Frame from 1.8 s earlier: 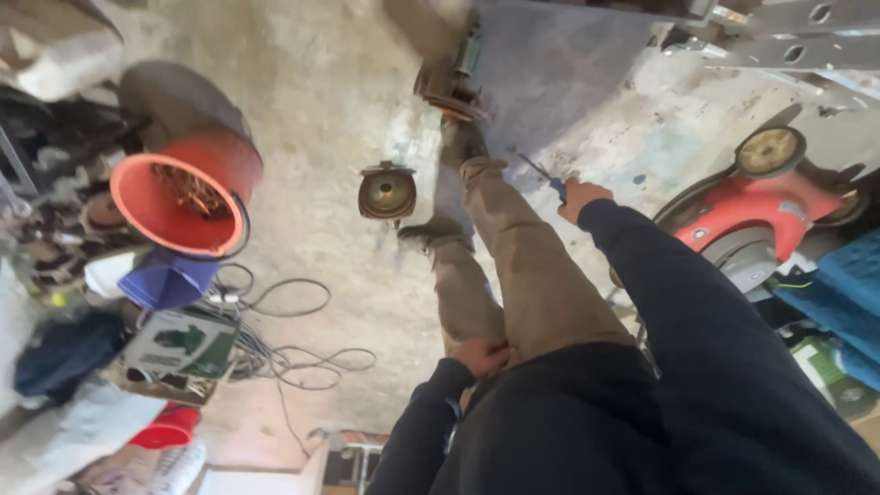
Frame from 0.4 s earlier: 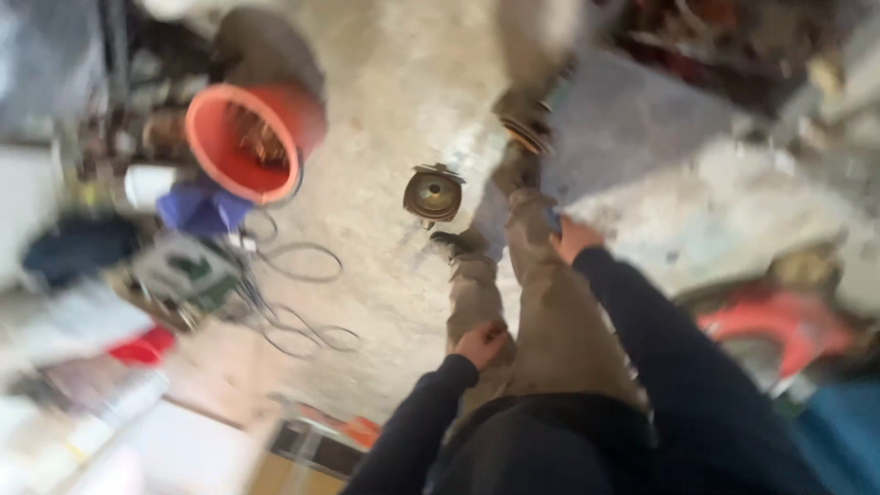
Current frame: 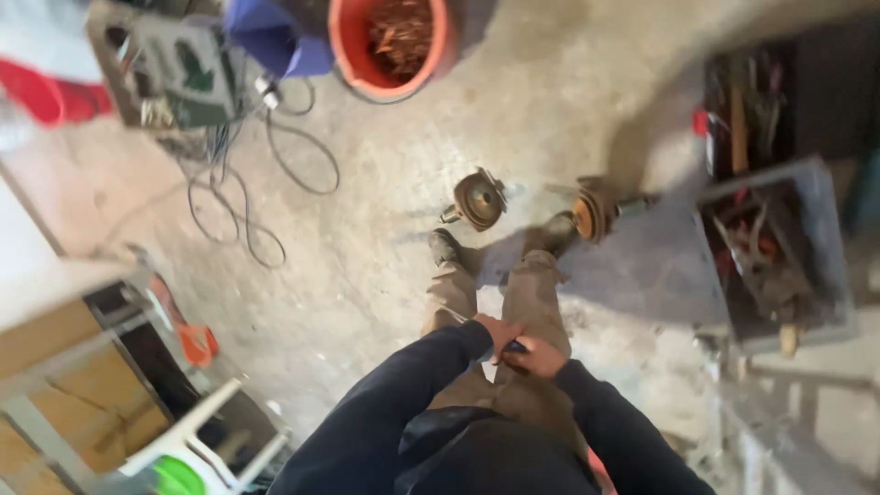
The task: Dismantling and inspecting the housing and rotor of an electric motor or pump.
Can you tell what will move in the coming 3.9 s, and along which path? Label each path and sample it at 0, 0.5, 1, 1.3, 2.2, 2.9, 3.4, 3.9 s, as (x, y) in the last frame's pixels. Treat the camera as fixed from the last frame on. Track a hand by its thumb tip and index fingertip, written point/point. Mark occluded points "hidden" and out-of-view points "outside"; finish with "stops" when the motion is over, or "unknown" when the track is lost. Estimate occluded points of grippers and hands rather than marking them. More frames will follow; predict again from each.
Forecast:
pair of screwdrivers, blue and black handled: (506, 344) (439, 342) (283, 324) (271, 299) (229, 135) (237, 152) (221, 176) (216, 185)
left hand: (495, 356)/(522, 323) (438, 360)/(440, 334) (283, 339)/(284, 321) (270, 308)/(271, 300) (217, 146)/(215, 115) outside unknown
right hand: (506, 356)/(508, 348) (503, 306)/(515, 294) (324, 304)/(335, 289) (274, 251)/(288, 246) (238, 147)/(241, 114) (219, 162)/(249, 158) (197, 178)/(220, 184) (192, 185)/(222, 190)

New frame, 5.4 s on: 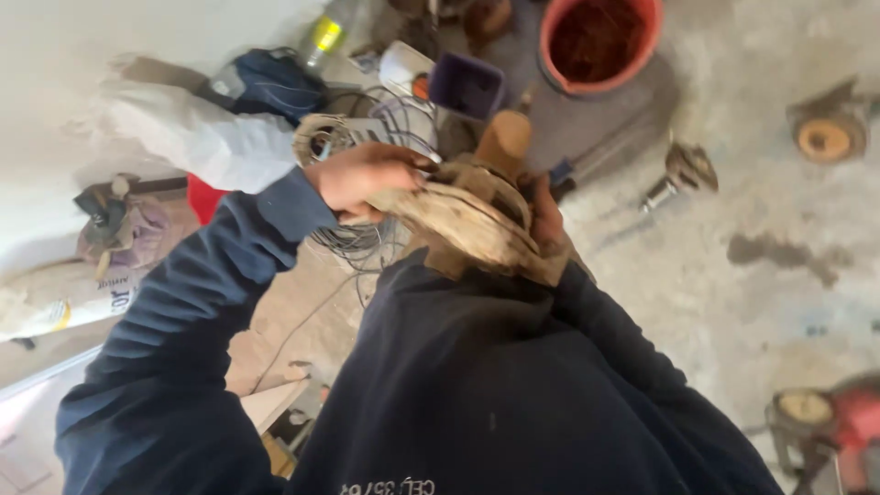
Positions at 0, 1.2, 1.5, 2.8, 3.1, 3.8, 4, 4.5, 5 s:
rusty pump housing with rotor: (474, 199) (515, 260) (529, 245) (520, 197) (520, 199) (537, 225) (538, 228) (543, 231) (568, 269)
pair of screwdrivers, blue and black handled: (561, 179) (633, 208) (614, 189) (621, 175) (614, 176) (635, 197) (632, 204) (679, 214) (732, 289)
left hand: (411, 179)/(429, 165) (402, 320)/(417, 277) (427, 302)/(451, 251) (424, 167)/(430, 175) (409, 173)/(419, 182) (468, 219)/(469, 208) (471, 215)/(474, 208) (484, 218)/(483, 207) (508, 321)/(514, 266)
right hand: (549, 174)/(497, 172) (601, 224)/(574, 222) (603, 190)/(579, 198) (606, 174)/(594, 175) (636, 162)/(616, 167) (656, 180)/(633, 194) (655, 185)/(639, 190) (659, 209)/(649, 211) (688, 296)/(683, 288)

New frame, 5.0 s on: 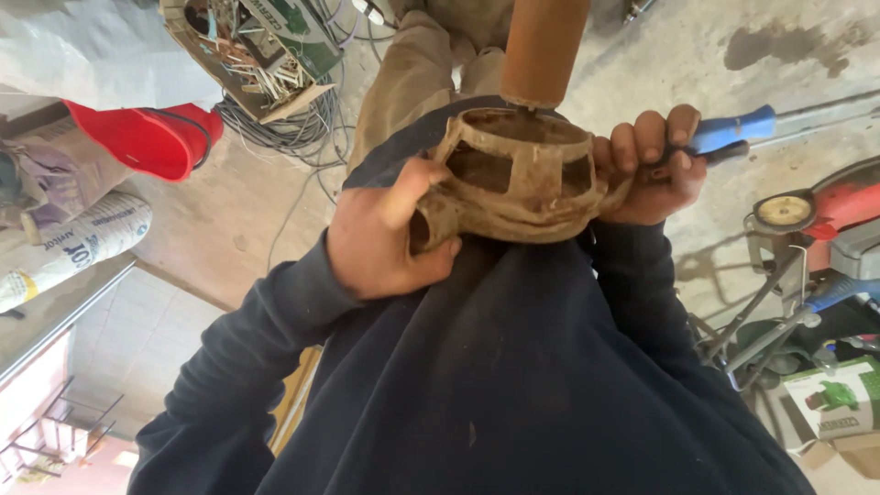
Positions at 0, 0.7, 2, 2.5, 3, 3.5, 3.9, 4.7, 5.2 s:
rusty pump housing with rotor: (523, 158) (521, 160) (547, 158) (564, 131) outside outside hidden hidden hidden
pair of screwdrivers, blue and black handled: (743, 135) (738, 128) (650, 213) (659, 200) (796, 112) outside hidden hidden hidden
left hand: (453, 244)/(445, 175) (459, 253)/(449, 179) (466, 295)/(550, 226) (475, 264)/(564, 191) (790, 58)/outside unknown
right hand: (683, 154)/(677, 143) (676, 155)/(669, 144) (606, 216)/(592, 218) (621, 193)/(607, 187) (750, 102)/(739, 88) outside unknown

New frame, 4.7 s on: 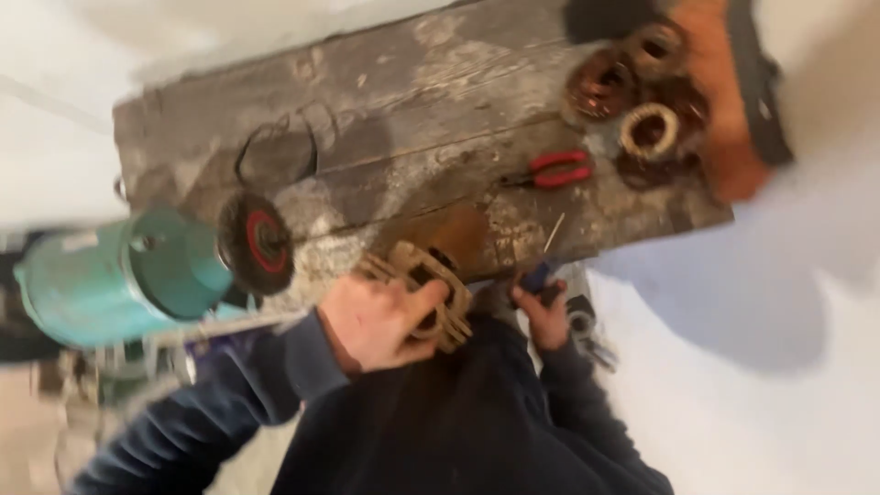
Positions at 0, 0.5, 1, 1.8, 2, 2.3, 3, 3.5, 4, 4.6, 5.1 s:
rusty pump housing with rotor: (429, 282) (424, 229) (390, 240) (383, 261) (387, 262) (387, 262) (383, 265) (388, 255) (405, 248) (464, 211) (472, 212)
pair of screwdrivers, blue and black handled: (542, 272) (477, 113) (461, 110) (449, 116) stops
left hand: (431, 341)/(437, 285) (431, 277)/(417, 237) (420, 263)/(372, 251) (430, 285)/(354, 274) (434, 286)/(356, 278) (435, 286)/(359, 278) (428, 284)/(358, 276) (422, 282)/(353, 273) (440, 265)/(354, 245) (487, 216)/(429, 169) (491, 236)/(428, 176)
right hand: (524, 292)/(522, 282) (488, 137)/(505, 114) (492, 125)/(502, 98) (374, 248)/(373, 240) (381, 250)/(380, 241) (379, 251)/(377, 243) (380, 251)/(373, 244) (404, 201)/(398, 186) (435, 203)/(441, 189) (515, 233)/(503, 189) (518, 229)/(504, 192)

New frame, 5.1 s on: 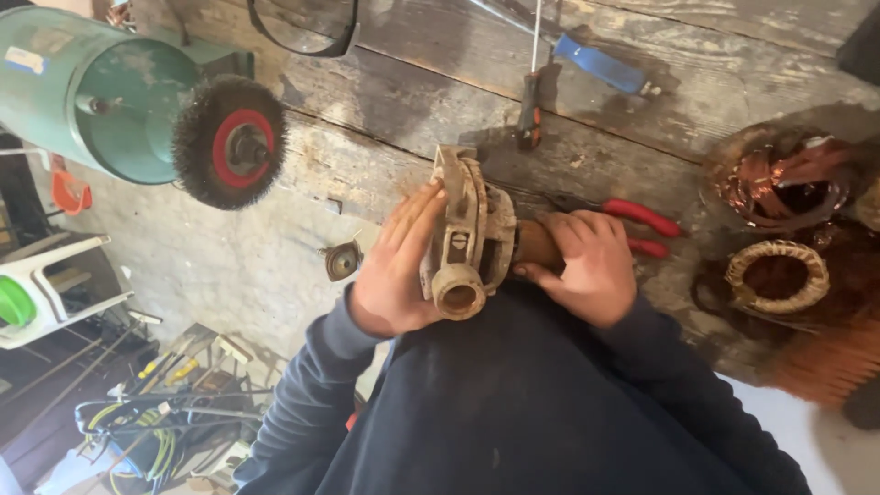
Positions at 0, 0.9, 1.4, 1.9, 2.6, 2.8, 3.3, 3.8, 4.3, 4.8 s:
rusty pump housing with rotor: (478, 237) (478, 235) (477, 231) (477, 226) (477, 231) (475, 239) (460, 261) (475, 259) (477, 250) (478, 252)
left hand: (467, 296)/(438, 193) (455, 211)/(460, 195) (458, 203)/(486, 178) (447, 204)/(447, 185) (456, 200)/(453, 185) (453, 201)/(454, 181) (420, 244)/(441, 194) (430, 247)/(448, 201) (435, 237)/(449, 198) (435, 237)/(450, 200)
right hand: (523, 268)/(545, 213) (524, 272)/(531, 213) (519, 264)/(535, 208) (549, 254)/(559, 213) (549, 254)/(558, 215) (541, 259)/(557, 219) (583, 290)/(625, 276) outside outside outside

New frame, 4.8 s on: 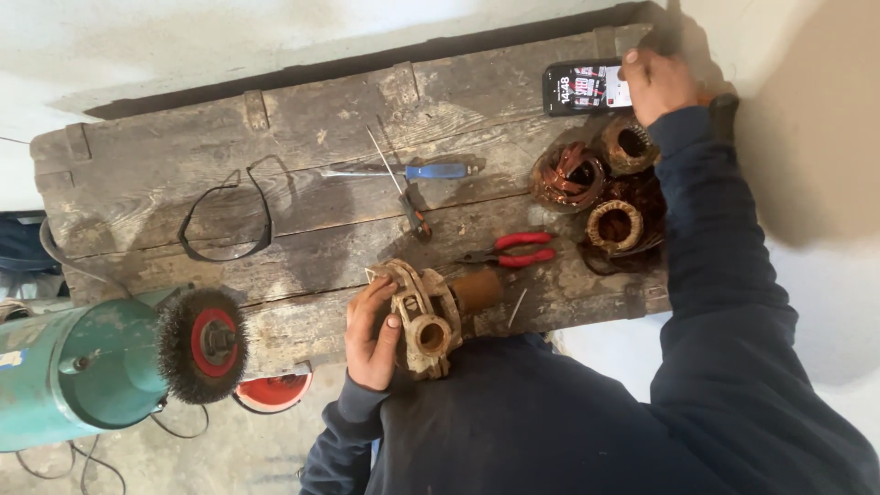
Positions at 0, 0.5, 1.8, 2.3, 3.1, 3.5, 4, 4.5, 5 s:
rusty pump housing with rotor: (432, 312) (429, 310) (425, 309) (422, 309) (417, 297) (411, 306) stops
left hand: (395, 316)/(391, 286) (395, 313)/(392, 285) (394, 302)/(391, 279) (399, 282)/(387, 275) (360, 313)/(348, 297) (365, 309)/(362, 316) (360, 313)/(359, 322) stops
right hand: (633, 50)/(628, 70) (668, 61)/(628, 79) (451, 267)/(438, 247) (426, 277)/(421, 265) (469, 250)/(464, 233) (484, 311)/(470, 265) stops

